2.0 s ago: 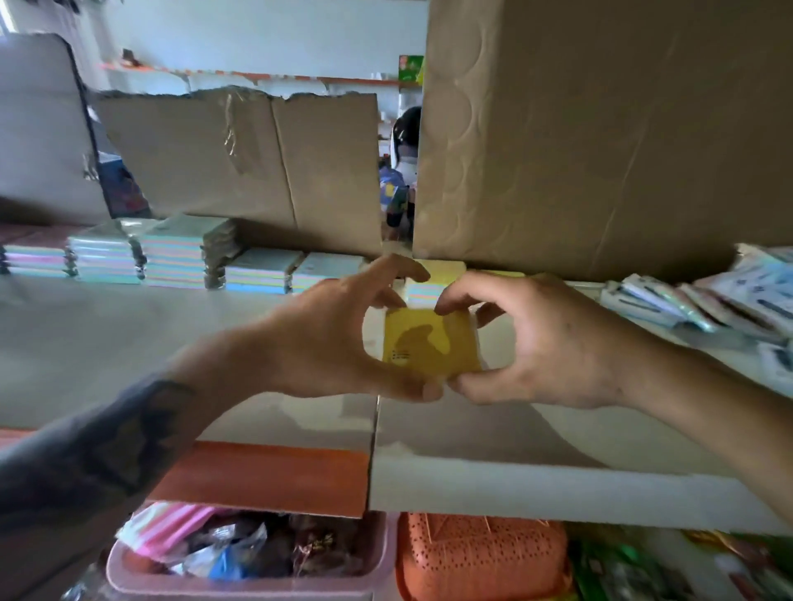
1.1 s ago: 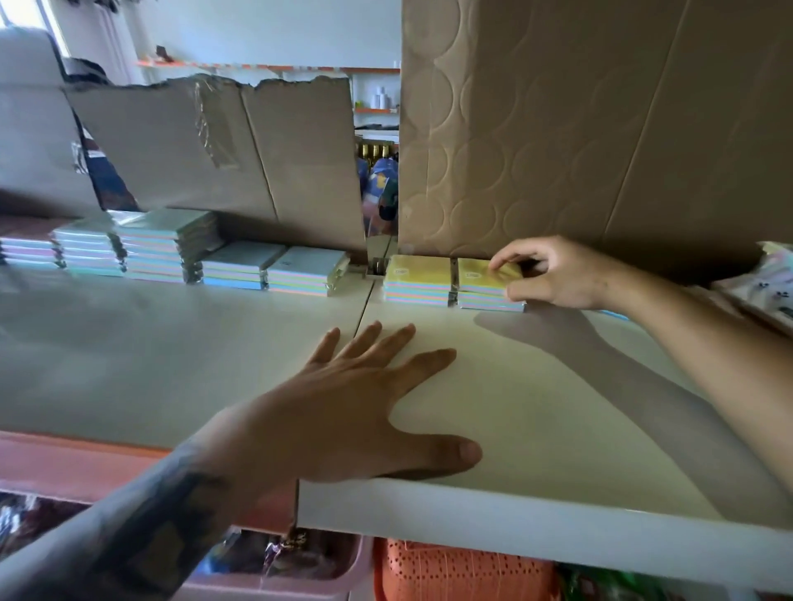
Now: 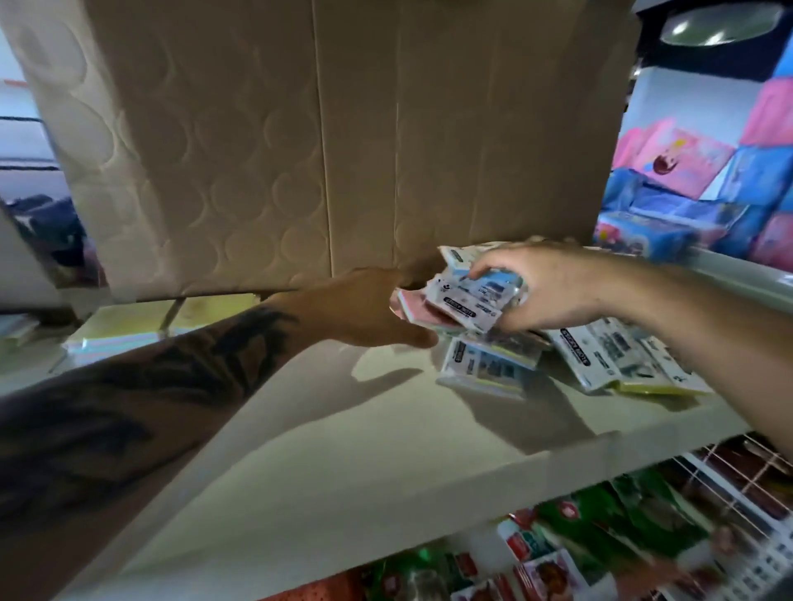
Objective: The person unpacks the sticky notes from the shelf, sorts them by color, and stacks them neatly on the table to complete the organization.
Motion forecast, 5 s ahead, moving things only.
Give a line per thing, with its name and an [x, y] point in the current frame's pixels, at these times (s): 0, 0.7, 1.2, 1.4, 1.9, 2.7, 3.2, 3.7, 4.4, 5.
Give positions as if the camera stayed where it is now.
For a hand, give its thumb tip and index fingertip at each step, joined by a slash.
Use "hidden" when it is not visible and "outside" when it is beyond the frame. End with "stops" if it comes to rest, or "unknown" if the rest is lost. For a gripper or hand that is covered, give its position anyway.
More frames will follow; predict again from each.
pink sticky note pack: [421, 310] [419, 311] [303, 315] [144, 355] outside outside outside outside outside outside
multicolor striped sticky note pack: [463, 258] [465, 261] [350, 271] [245, 310] outside outside stops
left hand: [435, 335]/[427, 323] [428, 334]/[427, 277] [303, 351]/[296, 264] [137, 407]/[131, 298] outside outside outside outside unknown
right hand: [488, 329]/[463, 278] [464, 289]/[466, 260] [357, 315]/[352, 264] [246, 365]/[241, 300] outside outside outside outside outside outside

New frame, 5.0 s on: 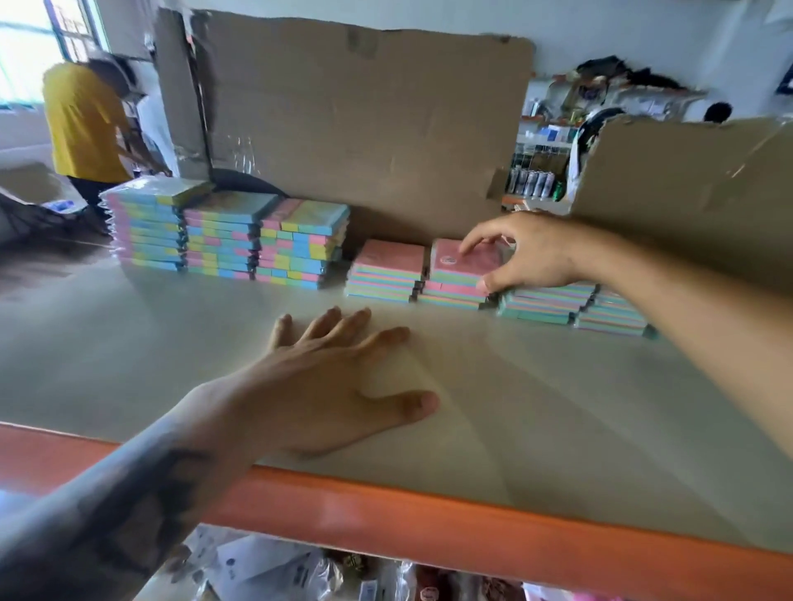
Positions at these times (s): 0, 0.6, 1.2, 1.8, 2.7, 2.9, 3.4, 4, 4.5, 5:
multicolor striped sticky note pack: outside outside outside outside [432, 337] [323, 300] [240, 185] [227, 201] [239, 199] [239, 199]
left hand: [429, 400]/[410, 316] [525, 398]/[482, 317] outside outside [408, 325]/[397, 266] [270, 259]/[273, 244] [139, 333]/[175, 287] [151, 325]/[183, 286] [511, 390]/[489, 296] outside
right hand: [477, 289]/[458, 255] [543, 306]/[519, 261] outside outside [450, 416]/[454, 319] [300, 370]/[319, 284] [215, 206]/[234, 174] [203, 224]/[232, 183] [531, 364]/[529, 328] outside

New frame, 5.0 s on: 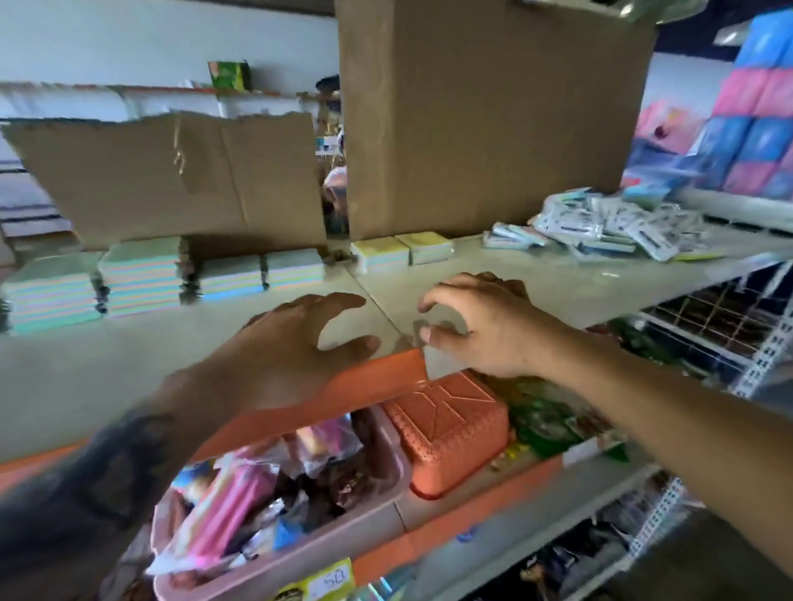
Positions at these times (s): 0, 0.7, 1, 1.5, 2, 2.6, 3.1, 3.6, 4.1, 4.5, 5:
pink sticky note pack: [530, 234] [530, 234] [544, 233] [532, 233] [446, 254] [121, 338] [101, 363] stops
yellow sticky note pack: hidden [575, 214] [575, 214] [577, 211] [506, 235] [248, 303] [167, 317] [194, 305] [330, 289] [436, 222] [439, 230]
left hand: [390, 367]/[383, 315] [554, 243]/[540, 236] [566, 239]/[539, 214] [551, 244]/[531, 214] [472, 269]/[445, 225] [157, 357]/[105, 309] [134, 343]/[118, 310] [180, 291]/[184, 320] [318, 280]/[314, 307] [416, 261]/[385, 252] [421, 291]/[379, 273]
right hand: [419, 324]/[418, 306] [590, 241]/[590, 227] [568, 231]/[569, 213] [568, 227]/[561, 209] [504, 257]/[486, 230] [247, 338]/[233, 295] [167, 291]/[181, 317] [202, 330]/[214, 252] [336, 330]/[329, 272] [433, 251]/[420, 220] [435, 249]/[422, 236]

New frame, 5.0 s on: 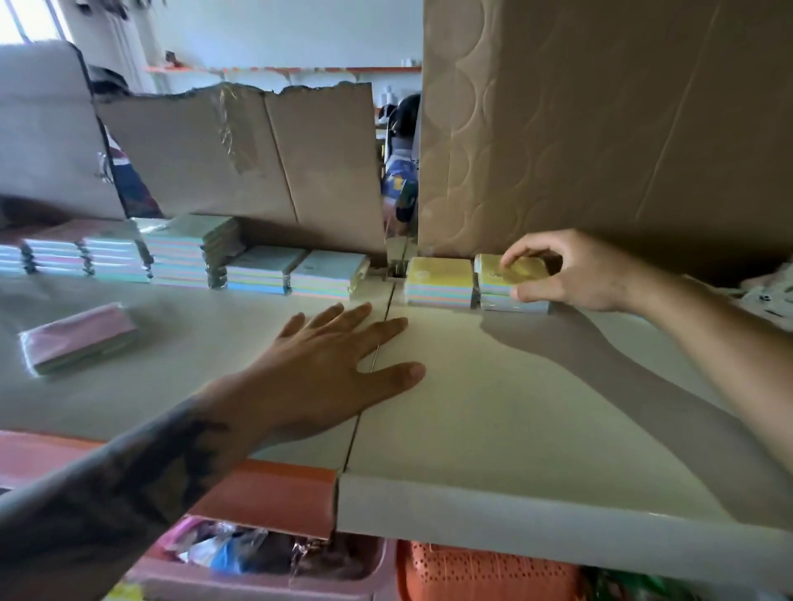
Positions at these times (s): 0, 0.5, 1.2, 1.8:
left hand: [421, 368]/[406, 312] [419, 372]/[404, 314] [298, 345]/[295, 289] [45, 369]/[84, 294]
right hand: [509, 298]/[501, 271] [513, 289]/[500, 268] [349, 306]/[354, 282] [63, 369]/[121, 327]

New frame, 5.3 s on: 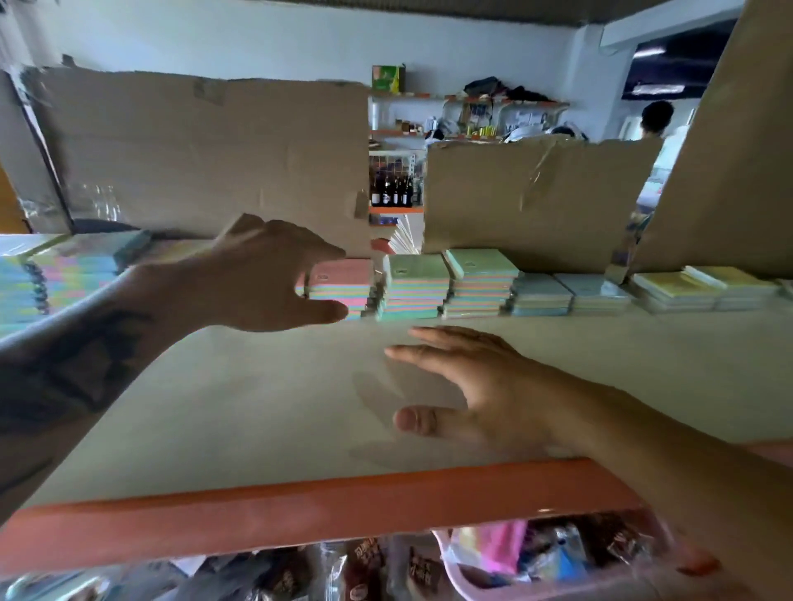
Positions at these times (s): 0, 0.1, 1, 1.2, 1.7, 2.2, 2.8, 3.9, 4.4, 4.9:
golden yellow sticky note pack: hidden hidden outside outside outside outside outside [713, 387] [695, 342] [714, 344]
blue sticky note pack: hidden hidden outside outside outside outside outside [738, 363] [735, 372] [735, 372]
right hand: [401, 421]/[385, 339] [462, 420]/[434, 341] outside outside outside outside outside outside/[771, 376] [684, 346]/[673, 336] [705, 397]/[674, 308]

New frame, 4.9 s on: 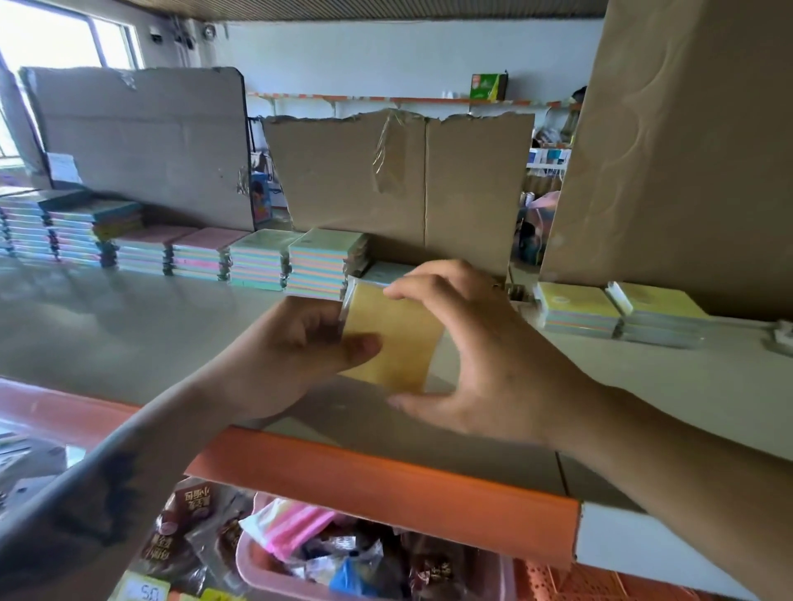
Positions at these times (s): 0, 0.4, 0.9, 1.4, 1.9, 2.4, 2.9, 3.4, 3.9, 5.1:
golden yellow sticky note pack: [392, 337] [485, 311] [584, 274] [576, 292] [583, 292] [592, 292] [603, 293] stops
blue sticky note pack: [524, 401] [524, 401] [524, 401] [524, 401] [499, 344] [504, 296] [488, 341] [484, 355] [461, 261] [483, 281]
left hand: [388, 345]/[373, 352] [495, 319]/[474, 343] [533, 432]/[505, 331] [531, 432]/[497, 335] [503, 371]/[468, 343] [476, 327]/[456, 319] [465, 314]/[459, 336] [451, 306]/[427, 339] [407, 373]/[404, 321] [613, 385]/[569, 329]
right hand: [393, 402]/[390, 295] [489, 373]/[479, 279] [588, 298]/[577, 261] [586, 317]/[568, 292] [544, 368]/[517, 327] [525, 315]/[523, 303] [497, 399]/[500, 317] [484, 403]/[474, 335] [451, 283]/[455, 251] [607, 372]/[593, 319]

